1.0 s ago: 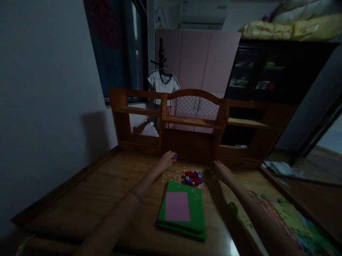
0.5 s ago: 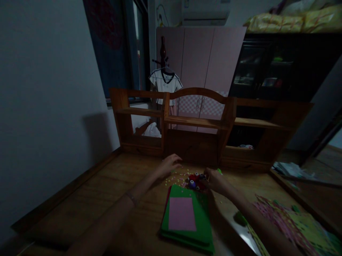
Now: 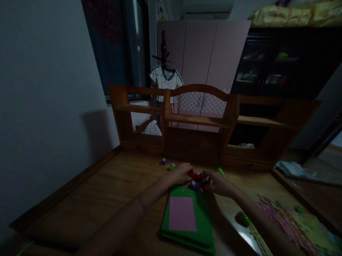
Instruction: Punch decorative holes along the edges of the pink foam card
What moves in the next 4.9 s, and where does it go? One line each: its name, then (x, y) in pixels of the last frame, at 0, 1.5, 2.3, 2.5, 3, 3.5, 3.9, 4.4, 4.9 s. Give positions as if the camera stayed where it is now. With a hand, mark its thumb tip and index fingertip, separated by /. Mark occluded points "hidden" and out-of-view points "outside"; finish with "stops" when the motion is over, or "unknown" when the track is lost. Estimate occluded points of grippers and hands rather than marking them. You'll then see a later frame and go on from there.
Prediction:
pink foam card: (182, 213) (182, 213) (182, 213) (182, 213) (182, 213) (182, 214) (176, 217) (132, 218) (132, 218)
purple craft punch: (205, 180) hidden (214, 169) stops
red craft punch: (191, 174) (178, 164) stops
red craft punch: (198, 176) (198, 176) (189, 165) stops
red craft punch: (203, 188) (203, 188) (203, 190) (203, 187) (197, 164) (196, 166) stops
left hand: (191, 178)/(192, 173) (191, 179)/(191, 177) (190, 164)/(193, 160) (189, 158)/(190, 155) (177, 238)/(179, 225) (173, 236)/(176, 225) (159, 226)/(169, 220) (132, 252)/(148, 236) outside
right hand: (207, 187)/(202, 181) (208, 170)/(204, 167) (205, 197)/(200, 189) (205, 193)/(201, 189) (196, 165)/(197, 161) (196, 193)/(193, 182) (208, 176)/(206, 172) (221, 188)/(220, 181) outside/(182, 234)

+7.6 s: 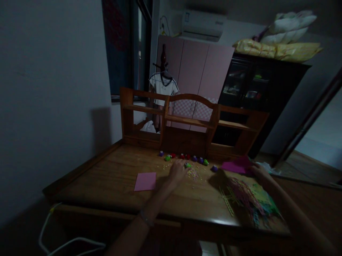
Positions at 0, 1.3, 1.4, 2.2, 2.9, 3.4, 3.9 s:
stack of green and magenta felt sheets: (237, 166) hidden hidden (189, 159) (189, 159) (189, 158) hidden
green craft punch: (187, 166) (152, 160) (153, 160) (158, 155) (161, 150) hidden hidden
left hand: (190, 168)/(189, 165) (153, 161)/(152, 160) (154, 162)/(153, 161) (168, 158)/(168, 155) (162, 151)/(163, 150) (166, 159)/(166, 158) (166, 158)/(166, 158)

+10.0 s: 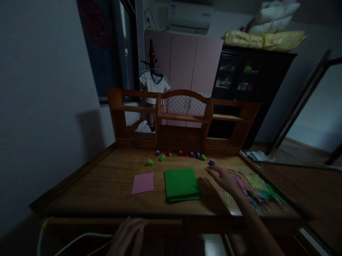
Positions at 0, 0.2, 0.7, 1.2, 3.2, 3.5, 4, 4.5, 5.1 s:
stack of green and magenta felt sheets: (182, 183) (182, 183) (182, 183) (181, 182) (229, 163) (236, 161) (180, 180) (177, 189) (179, 191)
purple craft punch: (212, 162) (212, 162) (209, 158) (204, 160) stops
right hand: (210, 173)/(206, 171) (219, 165)/(217, 163) (208, 160)/(209, 160) (179, 201)/(177, 183) (240, 159)/(240, 161) (246, 158)/(245, 160) (190, 189)/(177, 180) (184, 197)/(179, 191) (211, 178)/(204, 181)

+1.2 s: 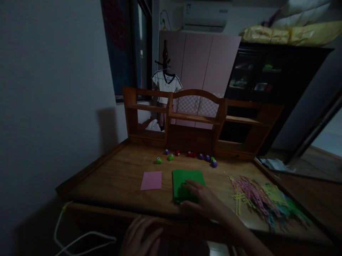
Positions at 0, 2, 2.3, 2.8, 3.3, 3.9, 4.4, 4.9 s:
stack of green and magenta felt sheets: (189, 184) (242, 169) (250, 168) (188, 182) (184, 191) (187, 193) stops
green craft punch: (159, 161) (159, 161) (159, 161) (159, 161) (159, 161) (163, 157) stops
right hand: (187, 204)/(185, 185) (255, 167)/(255, 168) (263, 166)/(261, 168) (198, 193)/(185, 181) (192, 200)/(187, 193) (221, 184)/(213, 185) (219, 184)/(211, 187) (216, 184)/(209, 188)

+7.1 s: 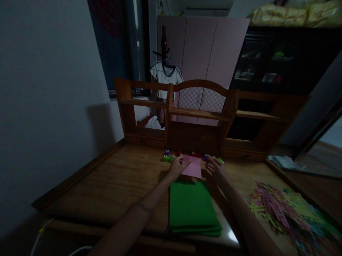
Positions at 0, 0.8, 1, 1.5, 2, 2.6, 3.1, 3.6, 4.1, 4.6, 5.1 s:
purple craft punch: (207, 159) (206, 160) (205, 160) (205, 161) (203, 163) (203, 161) (203, 161) (203, 163) (202, 164) (204, 162) (214, 163)
right hand: (209, 158)/(209, 158) (206, 159)/(205, 162) (206, 160)/(204, 162) (206, 160)/(203, 162) (200, 165)/(200, 165) (202, 165)/(200, 162) (202, 163)/(200, 162) (202, 165)/(200, 162) (200, 166)/(200, 165) (203, 162)/(201, 161) (217, 157)/(212, 161)

